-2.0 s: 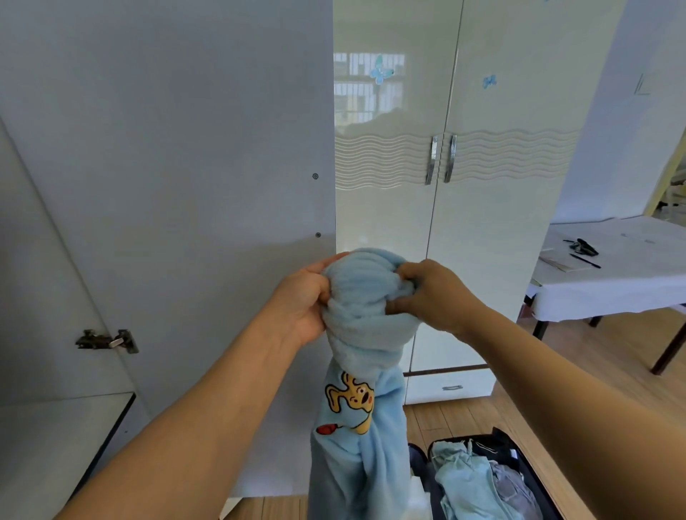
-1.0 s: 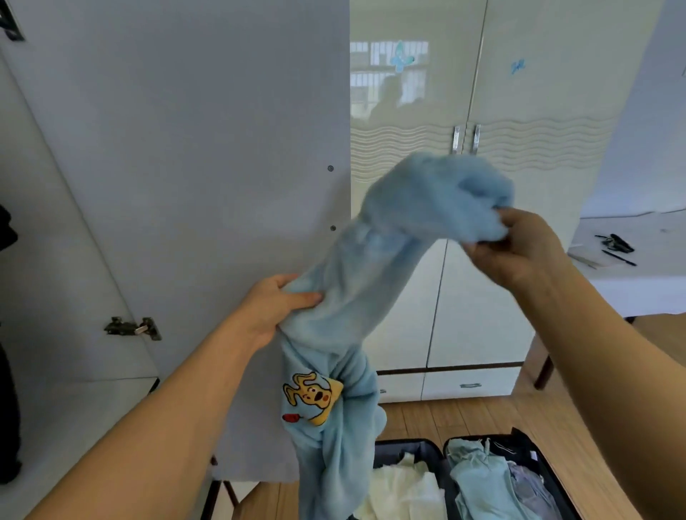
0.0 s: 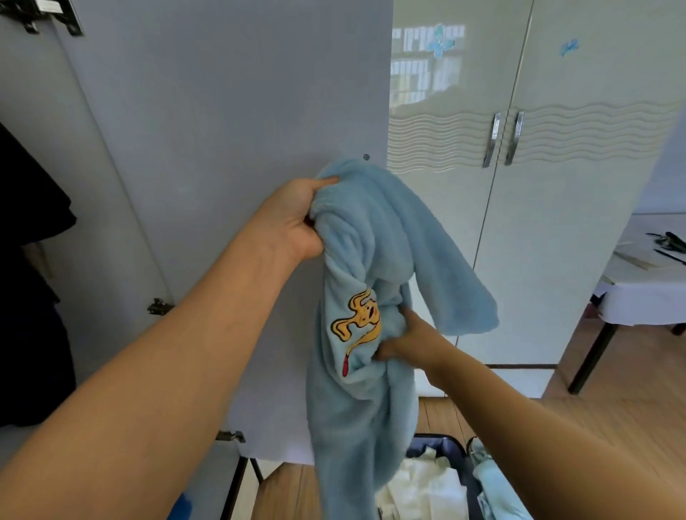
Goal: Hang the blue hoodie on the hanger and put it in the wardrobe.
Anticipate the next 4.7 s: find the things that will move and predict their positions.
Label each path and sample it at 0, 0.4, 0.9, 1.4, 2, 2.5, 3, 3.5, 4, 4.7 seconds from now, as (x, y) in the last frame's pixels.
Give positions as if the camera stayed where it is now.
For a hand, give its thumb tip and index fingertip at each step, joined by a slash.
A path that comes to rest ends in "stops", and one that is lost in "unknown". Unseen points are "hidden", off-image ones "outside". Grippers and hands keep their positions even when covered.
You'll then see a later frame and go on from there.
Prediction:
light blue fleece hoodie with cartoon dog: (367, 327) (364, 345) (365, 347) (359, 361) (394, 323) (359, 300) (384, 307) (345, 356) (408, 348) (363, 352)
left hand: (346, 186)/(365, 198) (306, 249)/(325, 294) (326, 262)/(346, 263) (322, 260)/(341, 260) (348, 298)/(349, 273) (324, 220)/(352, 208) (273, 240)/(276, 241) (386, 238)/(406, 214) (333, 369)/(367, 353) (296, 339)/(335, 329)
right hand: (366, 353)/(387, 308) (406, 279)/(399, 261) (415, 312)/(418, 310) (394, 296)/(385, 296) (427, 224)/(398, 241) (367, 246)/(358, 237) (508, 223)/(511, 219) (391, 269)/(363, 236) (429, 179)/(412, 171) (457, 255)/(446, 215)

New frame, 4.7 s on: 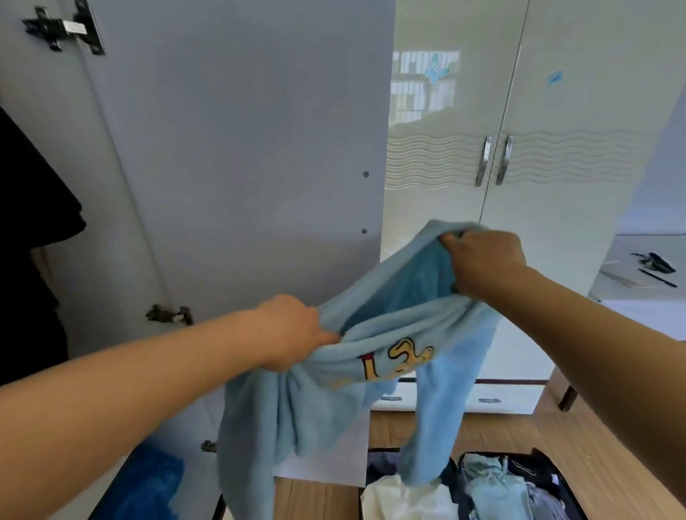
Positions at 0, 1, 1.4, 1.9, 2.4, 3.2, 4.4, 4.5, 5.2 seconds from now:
light blue fleece hoodie with cartoon dog: (359, 359) (345, 355) (319, 294) (219, 242) (67, 195) outside outside outside (206, 316)
left hand: (296, 346)/(333, 337) (258, 245)/(272, 236) (213, 110)/(243, 99) (12, 44)/(57, 63) outside unknown
right hand: (449, 268)/(439, 231) (438, 239)/(434, 221) (399, 169)/(396, 147) (312, 75)/(296, 78) outside outside outside outside (188, 145)/(187, 143)

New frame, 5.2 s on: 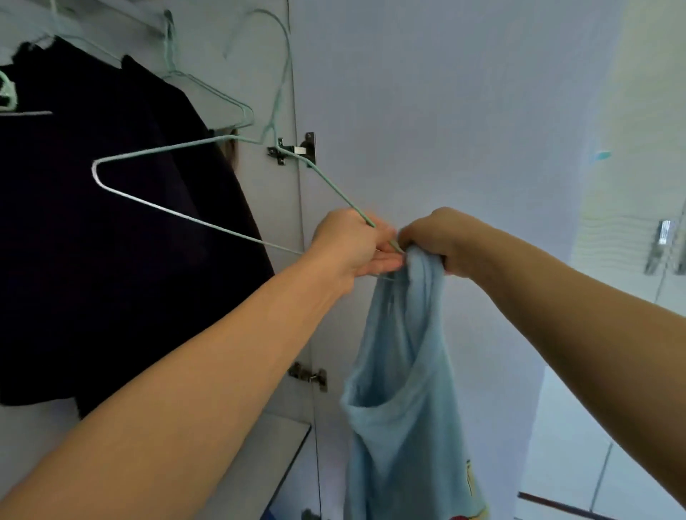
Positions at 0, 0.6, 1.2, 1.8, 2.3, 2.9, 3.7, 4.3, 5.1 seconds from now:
light blue fleece hoodie with cartoon dog: (407, 413) (471, 436) (469, 395) (430, 392) (402, 397) (401, 407) (365, 320) (237, 271) (132, 225)
pale mint wire hanger: (263, 177) (386, 220) (468, 190) (429, 245) (403, 204) (417, 215) (301, 123) (128, 98) outside
left hand: (389, 235)/(393, 237) (460, 294)/(474, 297) (355, 356)/(336, 348) (289, 281)/(256, 271) (346, 234)/(322, 188) (367, 199)/(357, 209) (208, 150)/(220, 162) (78, 126)/(8, 98) outside
right hand: (400, 250)/(405, 250) (429, 226)/(443, 252) (506, 171)/(511, 219) (463, 228)/(481, 245) (447, 173)/(452, 210) (465, 236)/(485, 254) (449, 173)/(424, 180) (238, 88)/(269, 124) outside

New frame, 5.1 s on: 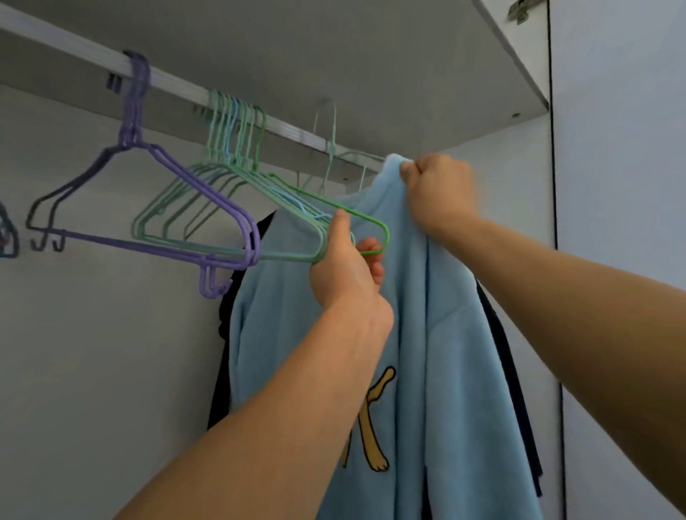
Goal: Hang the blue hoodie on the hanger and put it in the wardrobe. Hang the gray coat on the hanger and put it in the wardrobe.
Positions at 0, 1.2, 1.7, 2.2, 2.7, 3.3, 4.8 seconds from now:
light blue fleece hoodie with cartoon dog: (391, 359) (348, 408) (318, 397) (322, 394) (320, 408) hidden hidden
pale mint wire hanger: (332, 166) (324, 198) (314, 196) stops
left hand: (347, 211)/(361, 230) (314, 289)/(317, 298) (326, 351)/(335, 352) (272, 362)/(231, 346) (322, 483)/(307, 487) outside unknown
right hand: (408, 159)/(413, 182) (405, 222)/(402, 241) (379, 333)/(385, 326) (387, 355)/(401, 354) outside/(437, 509) outside unknown

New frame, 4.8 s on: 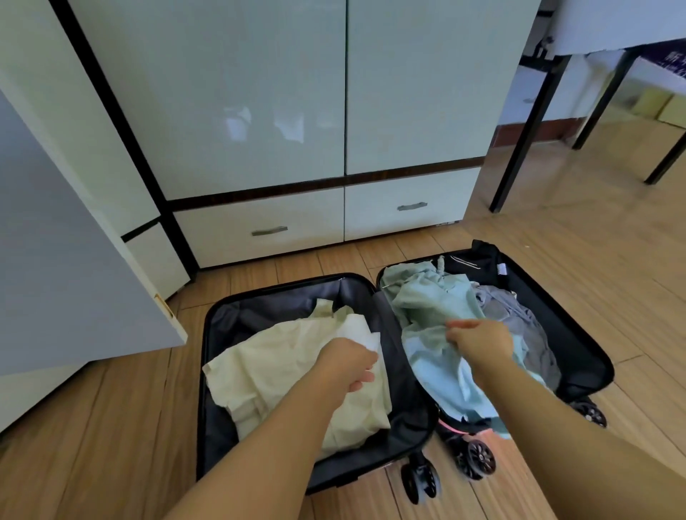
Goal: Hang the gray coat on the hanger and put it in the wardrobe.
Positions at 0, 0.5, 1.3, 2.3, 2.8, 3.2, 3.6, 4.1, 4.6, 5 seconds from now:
gray zip-up hooded coat: (450, 343) (445, 138) hidden hidden hidden hidden hidden hidden hidden hidden
left hand: (373, 357)/(375, 357) (438, 195)/(415, 184) unknown
right hand: (453, 335)/(443, 324) (370, 16)/(369, 8) unknown

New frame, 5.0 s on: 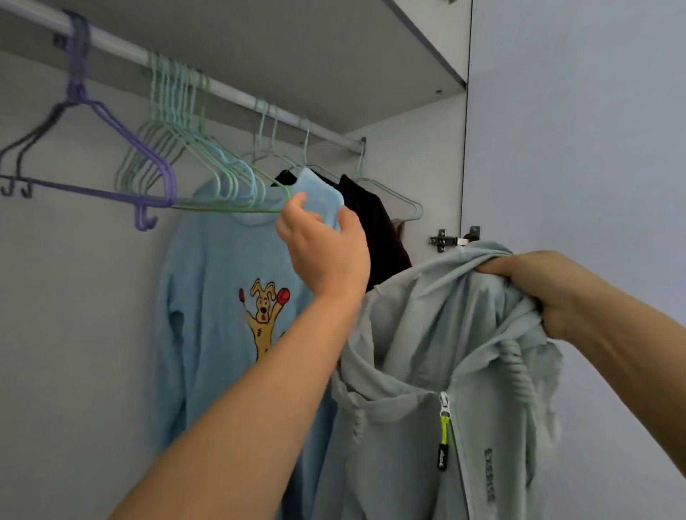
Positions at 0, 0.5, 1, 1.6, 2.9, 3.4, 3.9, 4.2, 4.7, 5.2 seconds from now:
gray zip-up hooded coat: (450, 397) (445, 405) (442, 401) (470, 445) outside outside outside outside outside outside
bright green wire hanger: (220, 172) (209, 172) (233, 172) (317, 239) (536, 415) (554, 343) (613, 384) (568, 394) (520, 354) (467, 316)
left hand: (337, 204)/(305, 191) (282, 215)/(246, 200) (284, 179)/(294, 198) (467, 292)/(469, 296) (556, 408)/(545, 399) (508, 444)/(466, 446) (408, 404)/(432, 405) (414, 379)/(421, 377) (457, 389)/(444, 375) (418, 338)/(390, 336)
right hand: (468, 274)/(471, 279) (446, 268)/(451, 271) (444, 266)/(451, 268) (483, 286)/(481, 284) (537, 378)/(546, 388) (593, 311)/(591, 328) (634, 365)/(612, 361) (576, 376)/(564, 372) (515, 326)/(515, 340) (529, 332)/(525, 356)

